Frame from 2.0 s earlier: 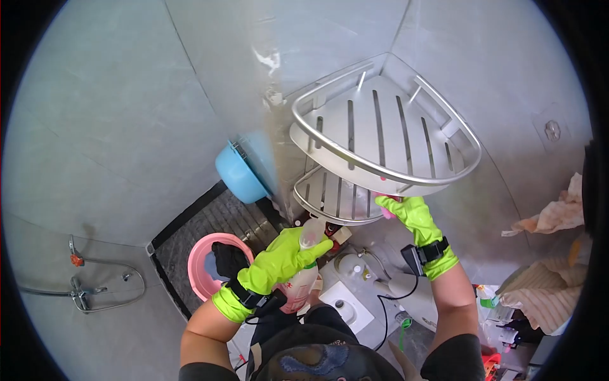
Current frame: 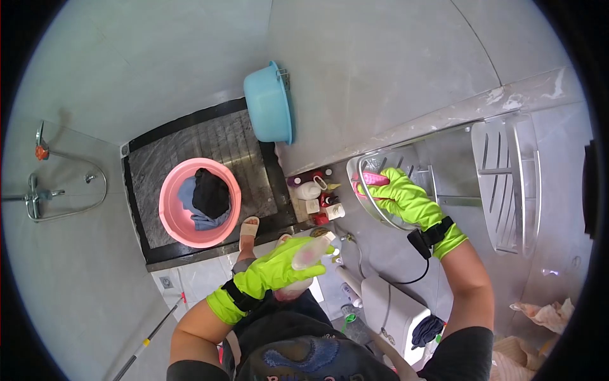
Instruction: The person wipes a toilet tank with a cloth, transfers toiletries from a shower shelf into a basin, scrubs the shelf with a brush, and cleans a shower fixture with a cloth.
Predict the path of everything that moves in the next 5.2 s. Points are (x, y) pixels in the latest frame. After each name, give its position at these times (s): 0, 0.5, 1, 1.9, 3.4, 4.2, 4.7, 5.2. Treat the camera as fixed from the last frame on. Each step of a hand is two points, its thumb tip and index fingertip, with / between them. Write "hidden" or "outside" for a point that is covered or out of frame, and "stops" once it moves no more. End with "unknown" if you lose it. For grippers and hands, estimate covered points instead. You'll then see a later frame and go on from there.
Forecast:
pink scrub brush: (372, 180) (365, 196) (375, 180) (389, 184) (421, 204) (404, 225) (418, 254) (402, 257)
pink and white spray bottle: (300, 273) (310, 278) (322, 284) (290, 273) (282, 277) (312, 282) (312, 292) (316, 299)
left hand: (322, 271)/(329, 250) (332, 274)/(336, 256) (341, 283)/(349, 267) (312, 279)/(320, 260) (302, 285)/(311, 269) (330, 289)/(337, 272) (329, 293)/(336, 275) (332, 299)/(341, 276)
right hand: (375, 203)/(374, 191) (383, 210)/(360, 201) (375, 201)/(371, 172) (382, 196)/(402, 167) (416, 205)/(427, 191) (391, 239)/(404, 225) (405, 260)/(423, 246) (387, 271)/(404, 250)

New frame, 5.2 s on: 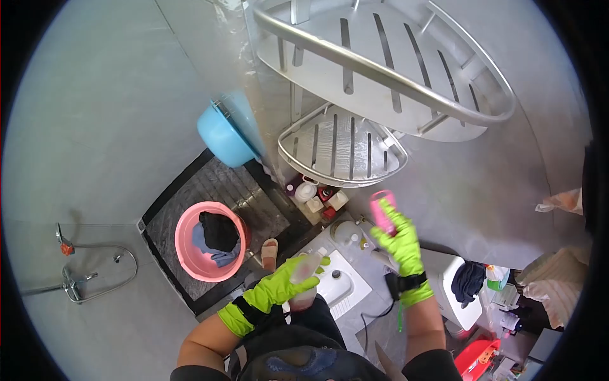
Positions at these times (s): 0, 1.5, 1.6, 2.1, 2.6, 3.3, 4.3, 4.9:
pink scrub brush: (383, 212) (272, 168) (275, 167) (270, 201) (535, 176) (373, 36) (392, 19) (352, 47)
pink and white spray bottle: (304, 286) (219, 271) (220, 270) (210, 274) (247, 236) (186, 223) (199, 229) (195, 223)
left hand: (319, 281)/(324, 256) (228, 267)/(238, 250) (228, 267)/(238, 250) (216, 271)/(237, 239) (306, 208)/(309, 176) (191, 222)/(232, 176) (214, 233)/(237, 209) (211, 220)/(233, 201)
right hand: (373, 233)/(382, 204) (260, 185)/(278, 156) (258, 174)/(281, 149) (255, 223)/(270, 189) (473, 243)/(549, 146) (376, 62)/(396, 25) (383, 26)/outside (346, 55)/(355, 45)

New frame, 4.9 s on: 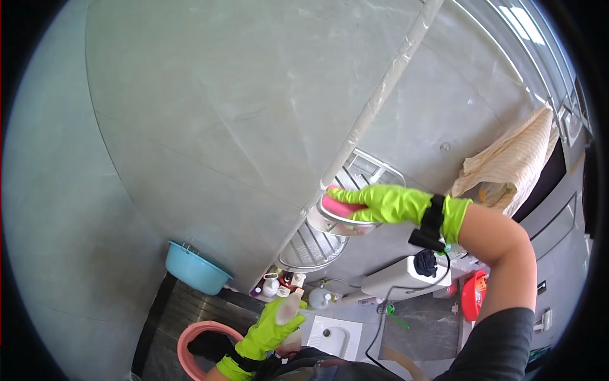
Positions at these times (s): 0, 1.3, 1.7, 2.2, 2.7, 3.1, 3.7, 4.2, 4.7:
pink scrub brush: (342, 205) (380, 249) (347, 231) (357, 236) (395, 217) (399, 208) (420, 132) (359, 152) (345, 176)
pink and white spray bottle: (289, 329) (284, 326) (295, 333) (304, 334) (312, 325) (323, 324) (315, 320) (285, 316) (248, 314)
left hand: (304, 318)/(302, 303) (296, 322)/(295, 308) (310, 330)/(310, 314) (317, 334)/(317, 320) (327, 318)/(323, 305) (337, 316)/(333, 302) (324, 312)/(317, 289) (290, 309)/(293, 290) (261, 317)/(257, 297)
right hand: (347, 213)/(336, 200) (382, 274)/(386, 240) (344, 256)/(352, 228) (348, 261)/(353, 230) (387, 235)/(388, 209) (394, 225)/(392, 202) (417, 153)/(416, 128) (364, 166)/(356, 155) (352, 203)/(355, 175)

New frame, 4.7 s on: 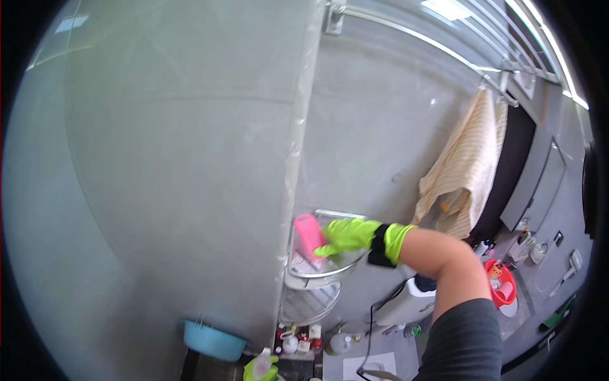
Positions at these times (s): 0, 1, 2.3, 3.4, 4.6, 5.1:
pink scrub brush: (310, 237) (321, 245) (312, 256) (310, 250) (334, 287) (375, 262)
pink and white spray bottle: (263, 367) outside (290, 377) (299, 378) (312, 377) (308, 376)
left hand: (274, 368)/(267, 352) (283, 372)/(276, 358) (300, 370)/(296, 361) (310, 371)/(306, 363) (323, 374)/(321, 362) (317, 369)/(313, 355)
right hand: (320, 258)/(321, 233) (326, 251)/(319, 236) (307, 266)/(301, 239) (321, 263)/(305, 230) (335, 303)/(333, 283) (376, 278)/(374, 259)

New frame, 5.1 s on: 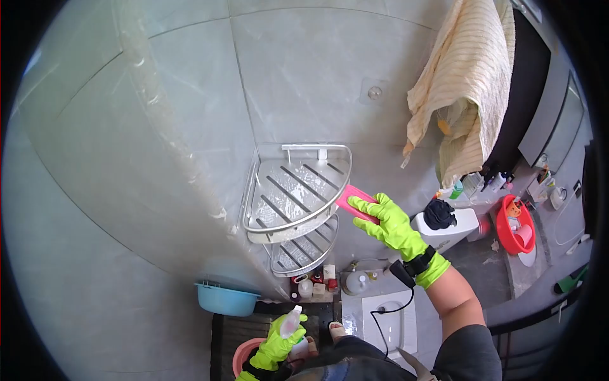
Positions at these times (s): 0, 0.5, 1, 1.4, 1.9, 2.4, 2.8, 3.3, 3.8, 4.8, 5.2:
pink scrub brush: (358, 203) (340, 193) (376, 173) (315, 180) (285, 202) (368, 239) (376, 334) (427, 356) (432, 368) (424, 358) (432, 351)
pink and white spray bottle: (295, 337) (316, 325) (301, 328) (302, 331) (277, 353) (269, 357) (288, 352) (387, 309) (467, 221) (474, 202) (474, 202)
dark navy cloth: (439, 213) (439, 213) (439, 213) (439, 213) (439, 213) (439, 213) (439, 213) (439, 213) (439, 213) (448, 215) (428, 243)
left hand: (304, 330)/(301, 313) (325, 315)/(321, 300) (307, 316)/(301, 304) (307, 324)/(300, 309) (278, 350)/(270, 333) (272, 353)/(269, 341) (295, 343)/(294, 334) (403, 311)/(404, 295) (484, 212)/(480, 203) (442, 229)/(444, 217) (415, 259)/(422, 255)
right hand: (361, 223)/(356, 200) (352, 211)/(343, 190) (380, 184)/(376, 168) (330, 198)/(312, 165) (292, 220)/(284, 198) (366, 257)/(368, 231) (374, 344)/(379, 325) (422, 363)/(426, 359) (431, 370)/(432, 371) (421, 358)/(425, 360) (430, 352)/(434, 353)

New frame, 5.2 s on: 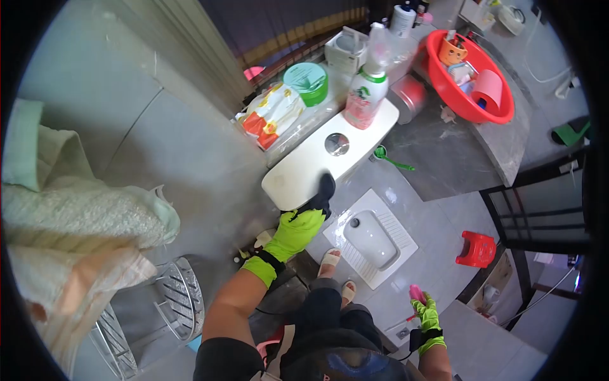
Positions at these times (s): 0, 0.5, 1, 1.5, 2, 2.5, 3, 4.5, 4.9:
pink scrub brush: (417, 295) (409, 272) (406, 262) (346, 301) (374, 304) (351, 309) (344, 313) (405, 323) (476, 286)
dark navy cloth: (319, 197) (266, 247) (285, 362) outside outside hidden hidden hidden hidden
pink basin with clothes: (283, 359) (283, 359) (283, 359) (283, 359) (283, 359) (287, 359) (290, 361) (326, 337) (457, 297)
left hand: (312, 229)/(321, 218) (260, 244)/(255, 243) (268, 363)/(275, 358) outside (327, 378)/(328, 377) (312, 368)/(313, 366) (317, 371)/(318, 369) (329, 371)/(326, 368) (432, 325)/(420, 316)
right hand: (413, 301)/(421, 292) (406, 278)/(411, 268) (403, 264)/(405, 259) (349, 306)/(344, 293) (381, 315)/(373, 298) (359, 317)/(350, 304) (351, 322)/(342, 309) (405, 330)/(403, 321) (472, 301)/(477, 277)

